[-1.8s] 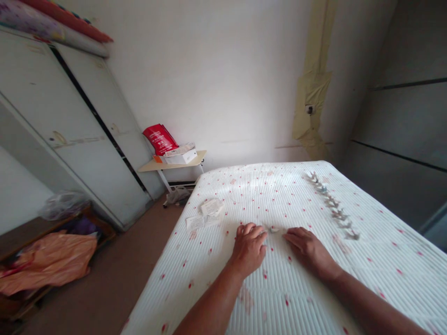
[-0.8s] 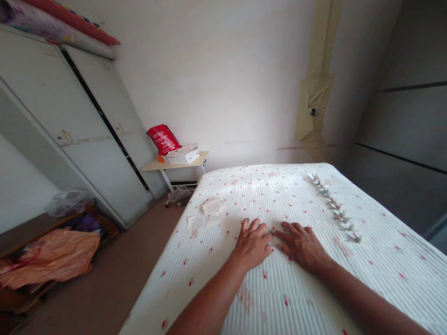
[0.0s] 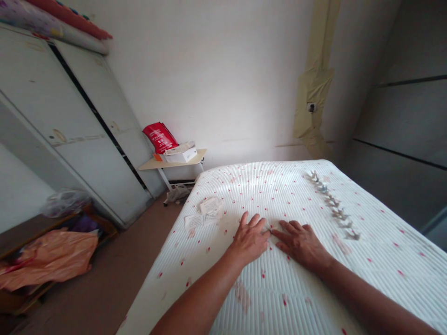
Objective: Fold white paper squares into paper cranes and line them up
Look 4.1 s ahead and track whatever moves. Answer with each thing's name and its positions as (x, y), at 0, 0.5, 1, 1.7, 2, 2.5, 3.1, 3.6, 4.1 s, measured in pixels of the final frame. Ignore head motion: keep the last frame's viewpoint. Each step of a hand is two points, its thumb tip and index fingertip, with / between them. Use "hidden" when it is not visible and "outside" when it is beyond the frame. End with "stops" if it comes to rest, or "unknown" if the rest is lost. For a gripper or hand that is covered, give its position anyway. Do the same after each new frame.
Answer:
left hand: (269, 241)/(272, 236) (271, 240)/(271, 238) (268, 243)/(271, 234) (267, 241)/(269, 234) (267, 241)/(269, 234) (265, 240)/(269, 233) (266, 241)/(269, 232) (267, 241)/(268, 228) (251, 231)/(255, 224)
right hand: (280, 242)/(272, 231) (278, 242)/(271, 231) (279, 243)/(272, 231) (279, 242)/(273, 229) (278, 241)/(270, 228) (276, 244)/(270, 230) (274, 246)/(270, 229) (276, 245)/(272, 228) (292, 254)/(285, 241)

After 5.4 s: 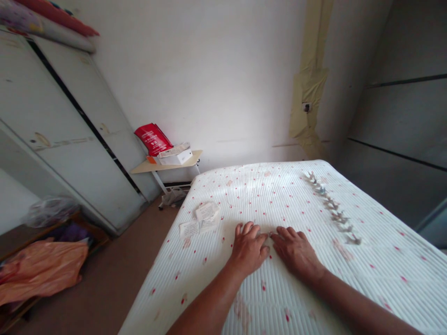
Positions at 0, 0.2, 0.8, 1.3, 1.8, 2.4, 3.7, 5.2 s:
left hand: (268, 247)/(270, 237) (271, 253)/(271, 241) (270, 251)/(269, 235) (271, 251)/(269, 240) (262, 240)/(268, 236) (263, 227)/(266, 227) (267, 232)/(268, 233) (258, 236)/(264, 229)

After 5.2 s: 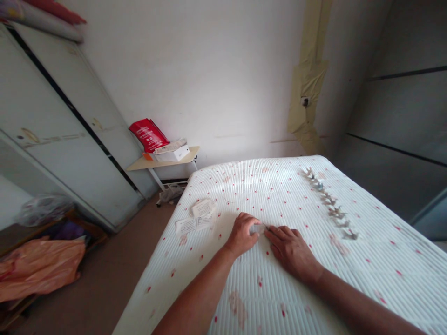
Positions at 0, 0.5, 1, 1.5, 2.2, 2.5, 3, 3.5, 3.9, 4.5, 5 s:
white paper crane: (263, 228) (265, 228) (265, 227) (264, 231) (290, 229) (354, 247) (356, 248) (352, 243) stops
left hand: (255, 233)/(261, 226) (257, 234)/(260, 229) (255, 234)/(256, 232) (253, 237)/(255, 236) (252, 236)/(254, 236) (251, 236)/(254, 236) (251, 236)/(253, 236) (251, 236)/(253, 236) (251, 235)/(252, 236) (242, 257)/(241, 253) (241, 257)/(239, 253)
right hand: (274, 244)/(263, 232) (279, 246)/(267, 236) (283, 252)/(273, 242) (264, 249)/(263, 230) (287, 255)/(287, 232) (354, 273)/(350, 248) (354, 269)/(353, 249) (354, 266)/(352, 248) (350, 265)/(350, 246) stops

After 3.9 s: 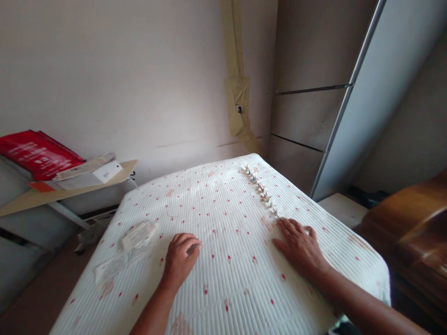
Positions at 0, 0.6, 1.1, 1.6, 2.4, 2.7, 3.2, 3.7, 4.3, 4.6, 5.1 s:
left hand: (198, 246)/(200, 246) (187, 274)/(188, 270) (186, 275)/(186, 270) (186, 274)/(185, 271) (169, 267)/(170, 260) (159, 257)/(163, 244) (148, 248)/(141, 235) (154, 249)/(143, 237) (141, 244)/(144, 237) (139, 243)/(145, 238) (134, 246)/(141, 240)
right hand: (277, 238)/(276, 223) (276, 236)/(275, 223) (276, 236)/(275, 222) (277, 237)/(276, 222) (180, 282)/(176, 268) (183, 256)/(179, 234) (185, 252)/(184, 237) (190, 250)/(186, 238) stops

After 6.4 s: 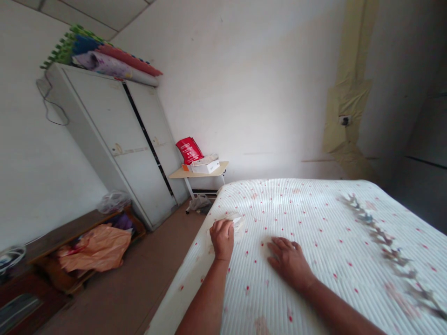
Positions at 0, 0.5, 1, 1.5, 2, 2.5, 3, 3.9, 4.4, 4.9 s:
white paper square: (233, 224) (268, 249) (271, 248) (267, 245) (267, 245) (268, 245) (267, 244) stops
left hand: (230, 225)/(234, 223) (265, 253)/(269, 259) (265, 259)/(269, 264) (258, 257)/(260, 259) (259, 252)/(258, 252) (257, 249)/(257, 250) (257, 248)/(257, 249) (258, 249)/(257, 248) (246, 251)/(252, 250) (257, 251)/(256, 252)
right hand: (273, 256)/(268, 243) (286, 261)/(274, 247) (277, 253)/(276, 260) (275, 246)/(278, 251) (276, 244)/(277, 247) (276, 244)/(277, 245) (276, 243)/(277, 245) (271, 249)/(278, 244) stops

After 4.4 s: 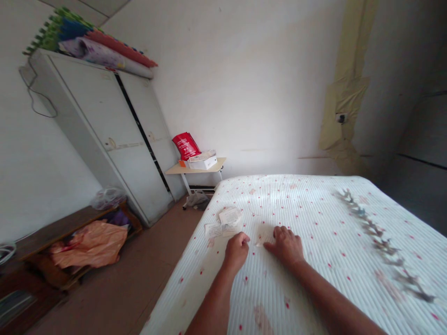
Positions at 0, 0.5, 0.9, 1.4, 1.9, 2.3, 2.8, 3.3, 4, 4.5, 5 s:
white paper square: (262, 236) (263, 236) (264, 236) (269, 237) (271, 236) (271, 235) (271, 235) (270, 236) (271, 235) (268, 238) (269, 241)
left hand: (244, 244)/(250, 243) (255, 244)/(254, 246) (256, 244)/(261, 244) (263, 246)/(263, 253) (264, 247)/(264, 252) (263, 249)/(266, 251) (263, 249)/(266, 249) (264, 248)/(267, 250) (262, 249)/(266, 250) (261, 250)/(266, 247) (267, 244)/(262, 242)
right hand: (269, 242)/(276, 238) (269, 242)/(275, 238) (268, 241)/(275, 237) (286, 249)/(277, 240) (281, 241)/(278, 244) (282, 242)/(280, 245) (288, 243)/(281, 241) (275, 242)/(277, 239) (285, 243)/(279, 237) (279, 241)/(272, 241) (276, 241)/(273, 244)

